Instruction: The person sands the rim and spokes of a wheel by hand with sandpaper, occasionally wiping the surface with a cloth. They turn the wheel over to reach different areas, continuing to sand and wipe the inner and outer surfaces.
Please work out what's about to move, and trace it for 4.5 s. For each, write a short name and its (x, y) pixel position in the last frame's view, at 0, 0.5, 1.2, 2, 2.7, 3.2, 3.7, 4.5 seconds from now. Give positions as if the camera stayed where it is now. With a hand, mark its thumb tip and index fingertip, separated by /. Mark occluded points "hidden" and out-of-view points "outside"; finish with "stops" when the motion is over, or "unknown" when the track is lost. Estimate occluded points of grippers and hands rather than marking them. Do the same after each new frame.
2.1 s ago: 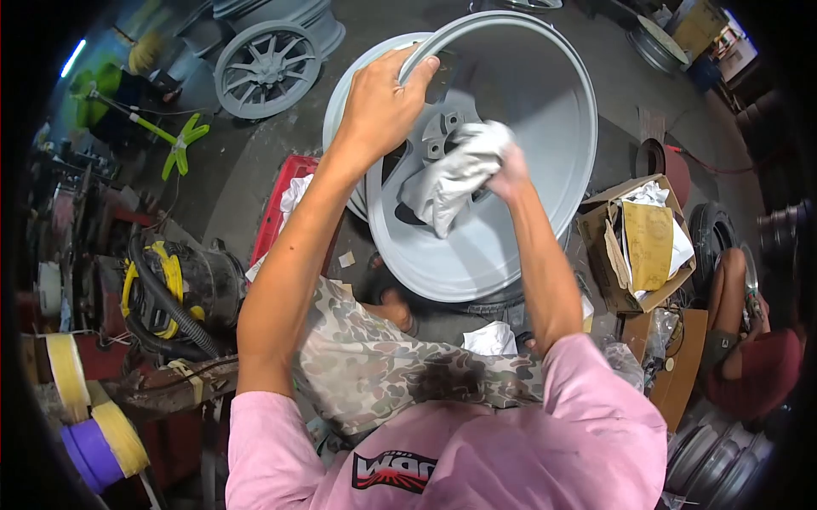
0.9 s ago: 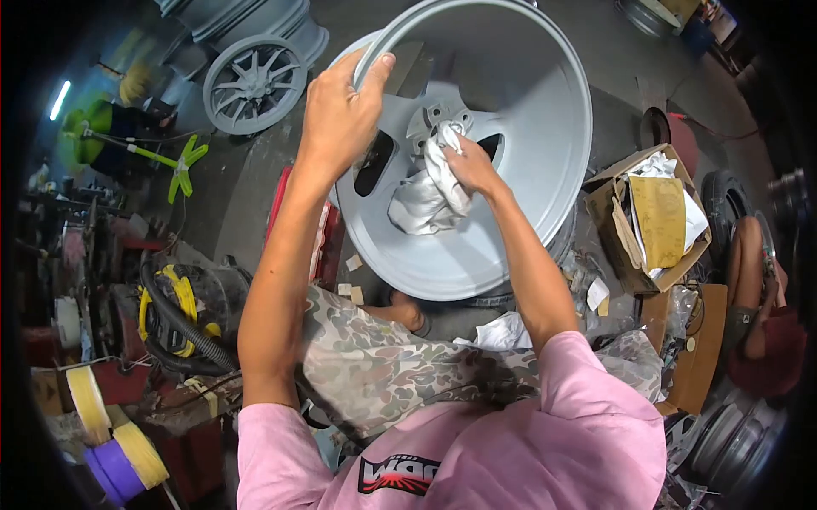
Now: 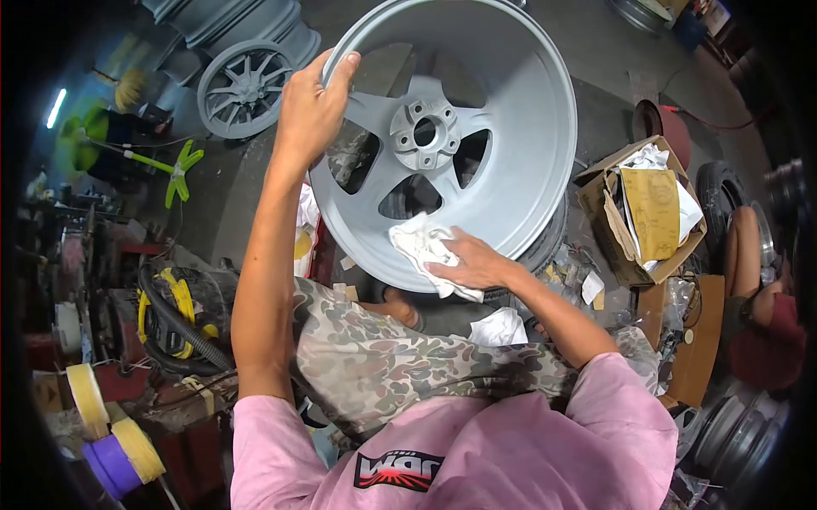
grey five-spoke wheel: (442, 143) (443, 140) (443, 140) (447, 155) (454, 160) (449, 158) (455, 155) (497, 154)
white wiping cloth: (428, 252) (474, 187) (483, 179) (463, 201) (485, 136) (553, 86) (500, 122) (529, 319)
left hand: (356, 55)/(351, 57) (358, 54)/(354, 53) (358, 53)/(352, 51) (388, 65)/(377, 57) (329, 106)/(337, 121) (311, 111)/(338, 126) (323, 105)/(331, 123) (420, 53)/(430, 77)
right hand: (434, 267)/(449, 244) (469, 169)/(481, 147) (486, 159)/(494, 153) (478, 197)/(472, 179) (460, 210)/(423, 195) (569, 132)/(564, 112) (540, 139)/(517, 128) (529, 320)/(540, 298)

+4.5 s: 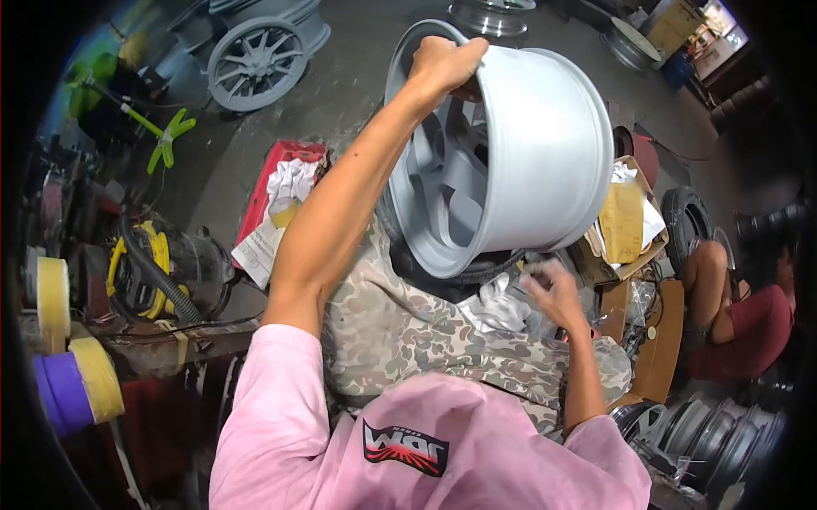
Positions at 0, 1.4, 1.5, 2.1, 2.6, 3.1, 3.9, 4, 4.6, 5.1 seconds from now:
grey five-spoke wheel: (495, 150) (491, 151) (488, 153) (469, 157) (473, 160) (476, 153) (476, 153) (476, 153) (489, 164) (482, 164)
small piece of sandpaper: hidden hidden hidden hidden (557, 278) (570, 280) (563, 243) (558, 233) (494, 201) (494, 198)
left hand: (479, 48)/(476, 68) (396, 91)/(368, 106) (395, 91)/(364, 108) (442, 71)/(405, 84) (454, 114)/(416, 126) (466, 289)/(445, 281) (506, 227)/(505, 188) (488, 227)/(490, 193) (489, 77)/(481, 61) (476, 103)/(480, 78)
right hand: (522, 286)/(530, 270) (603, 160)/(609, 160) (604, 158)/(609, 160) (577, 191)/(579, 191) (547, 280)/(564, 275) (566, 276)/(568, 278) (556, 244)/(561, 244) (552, 237)/(556, 228) (497, 205)/(495, 197) (494, 206)/(492, 199)

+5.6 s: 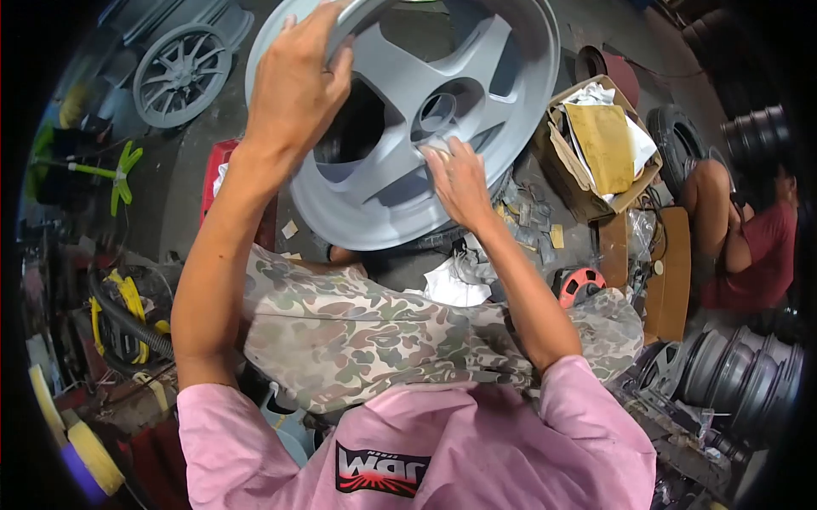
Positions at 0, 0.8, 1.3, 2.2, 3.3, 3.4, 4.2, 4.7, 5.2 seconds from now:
small piece of sandpaper: (435, 147) (430, 141) (433, 148) (424, 115) (430, 119) (447, 99) (469, 90) (478, 109) (472, 137)
left hand: (348, 39)/outside (345, 43)/(352, 1) (342, 46)/(346, 6) (343, 46)/(346, 8) (344, 42)/outside (344, 42)/outside (344, 42)/(344, 0) (342, 43)/(346, 2) (345, 53)/(335, 17)
right hand: (426, 154)/(425, 154) (426, 150)/(427, 157) (431, 145)/(431, 163) (416, 131)/(423, 124) (431, 122)/(436, 114) (441, 107)/(448, 104) (468, 83)/(457, 91) (477, 137)/(473, 120) (470, 149)/(468, 136)

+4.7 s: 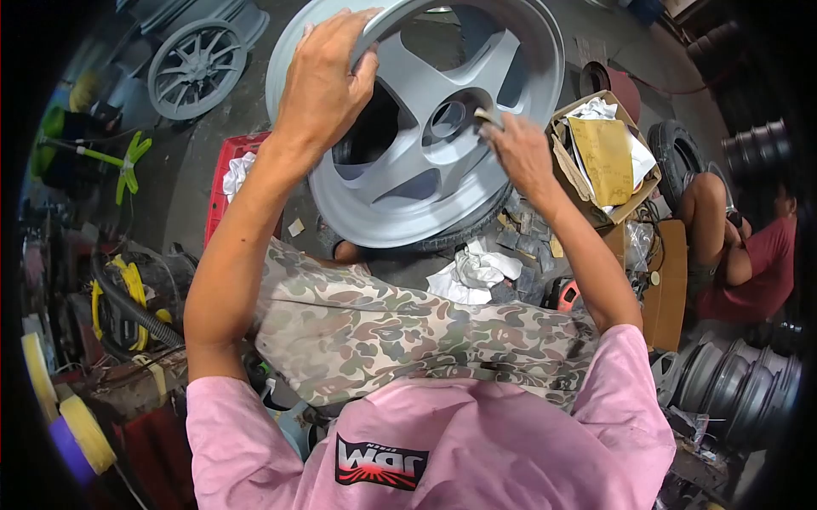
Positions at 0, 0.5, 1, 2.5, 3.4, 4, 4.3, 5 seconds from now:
grey five-spoke wheel: (419, 112) (419, 114) (410, 115) (424, 108) (430, 129) (414, 113) (408, 110) (404, 106)
small piece of sandpaper: (488, 119) (480, 144) (458, 163) (479, 176) (465, 166) (447, 139) (486, 139) (442, 129)
left hand: (373, 47)/(379, 10) (375, 57)/(367, 23) (380, 40)/(380, 28) (275, 73)/(281, 94) (432, 26)/(436, 9) outside outside outside
right hand: (486, 144)/(482, 128) (478, 156)/(477, 144) (455, 173)/(446, 160) (472, 164)/(456, 169) (466, 176)/(464, 167) (440, 147)/(439, 141) (474, 141)/(466, 138) (434, 134)/(443, 144)

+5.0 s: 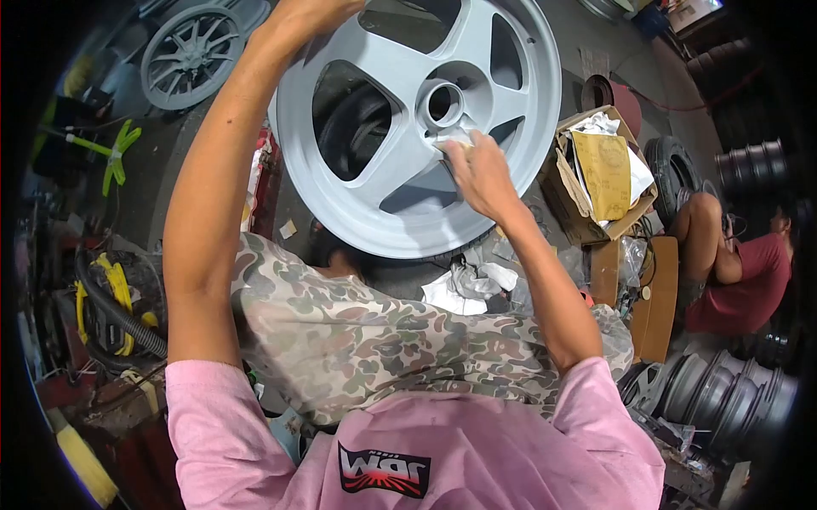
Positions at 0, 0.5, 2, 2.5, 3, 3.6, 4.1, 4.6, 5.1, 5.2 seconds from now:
small piece of sandpaper: (452, 140) (483, 139) hidden (498, 114) (475, 128) (444, 128) (436, 132) (423, 88) (457, 50) (482, 28)
right hand: (444, 146)/(451, 155) (471, 150)/(471, 139) unknown

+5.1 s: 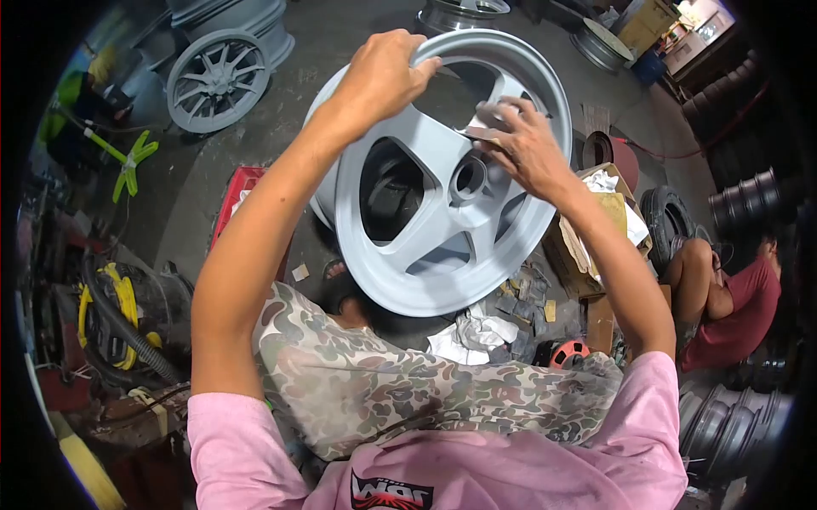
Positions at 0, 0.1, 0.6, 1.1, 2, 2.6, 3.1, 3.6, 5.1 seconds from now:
grey five-spoke wheel: (440, 172) (441, 177) (462, 199) (470, 201) stops
small piece of sandpaper: (483, 124) (506, 103) (505, 167) (487, 167) (539, 140) (524, 166) (530, 123) (581, 202) (561, 291)
left hand: (440, 60)/(428, 45) (459, 71)/(447, 55) (510, 116)/(502, 96) (518, 116)/(507, 99) (516, 119)/(510, 102) (512, 118)/(507, 100) (513, 118)/(509, 99) (536, 159)/(541, 131) (558, 286)/(558, 278)
right hand: (498, 143)/(475, 122) (517, 124)/(499, 104) (510, 180)/(510, 171) (493, 188)/(487, 176) (529, 177)/(521, 158) (547, 148)/(506, 155) (543, 110)/(533, 105) (591, 197)/(574, 187) (572, 284)/(561, 272)

